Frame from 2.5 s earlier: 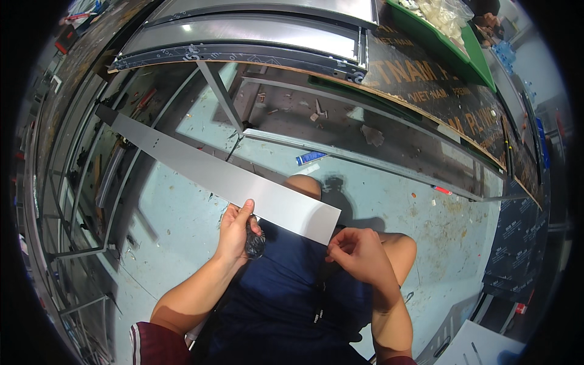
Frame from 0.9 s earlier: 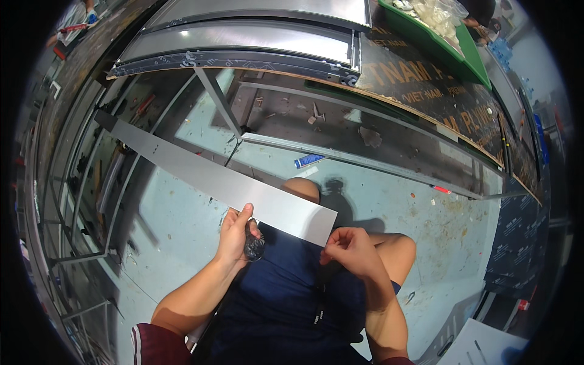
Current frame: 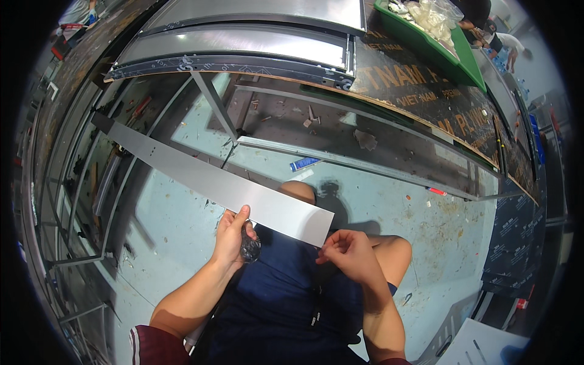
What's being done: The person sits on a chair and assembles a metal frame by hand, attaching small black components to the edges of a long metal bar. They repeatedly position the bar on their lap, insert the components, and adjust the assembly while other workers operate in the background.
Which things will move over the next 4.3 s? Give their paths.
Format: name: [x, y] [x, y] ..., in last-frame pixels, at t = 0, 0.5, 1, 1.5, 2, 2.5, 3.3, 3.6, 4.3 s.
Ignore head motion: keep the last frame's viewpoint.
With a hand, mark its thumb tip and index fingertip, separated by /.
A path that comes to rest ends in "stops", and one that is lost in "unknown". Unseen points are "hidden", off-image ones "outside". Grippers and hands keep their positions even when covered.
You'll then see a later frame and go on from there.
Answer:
long silver metal bar: [208, 182] [207, 180] [211, 182] [210, 182] [210, 182] [210, 180] [204, 179] [203, 180] [199, 206]
crumpled black plastic wad: [250, 248] [247, 248] [244, 248] [245, 249] [244, 250] [241, 250] [230, 244] [227, 245] [215, 278]
left hand: [246, 203]/[242, 213] [243, 204]/[237, 217] [241, 203]/[236, 213] [241, 205]/[235, 215] [240, 205]/[238, 207] [236, 205]/[234, 213] [224, 201]/[224, 210] [216, 200]/[224, 208] [192, 228]/[216, 229]
right hand: [324, 248]/[324, 251] [316, 250]/[320, 253] [320, 253]/[319, 255] [321, 252]/[323, 253] [315, 253]/[321, 252] [320, 249]/[322, 245] [333, 219]/[328, 219] [359, 203]/[357, 204] [309, 265]/[304, 259]

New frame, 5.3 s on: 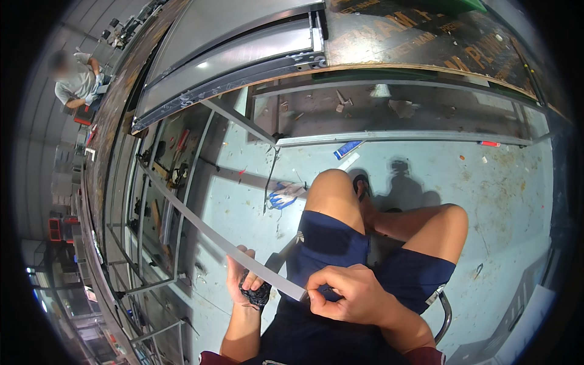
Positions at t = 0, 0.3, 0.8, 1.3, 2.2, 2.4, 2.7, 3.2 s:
long silver metal bar: [208, 233] [197, 238] [198, 242] [201, 243] [190, 211] [169, 192] [149, 207] [107, 343]
crumpled black plastic wad: [257, 293] [256, 302] hidden hidden [265, 270] [236, 233] hidden hidden
left hand: [226, 255]/[238, 247] [208, 265]/[234, 245] [215, 269]/[252, 244] [215, 273]/[247, 245] [251, 237]/[269, 234] [222, 203]/[233, 209] [277, 199]/[288, 205] [66, 216]/[98, 217]
right hand: [312, 296]/[315, 289] [309, 313]/[307, 312] [306, 321]/[297, 315] [312, 269]/[315, 277] [342, 265]/[337, 253] [384, 237]/[373, 241] [335, 200]/[326, 197] [86, 189]/[135, 202]

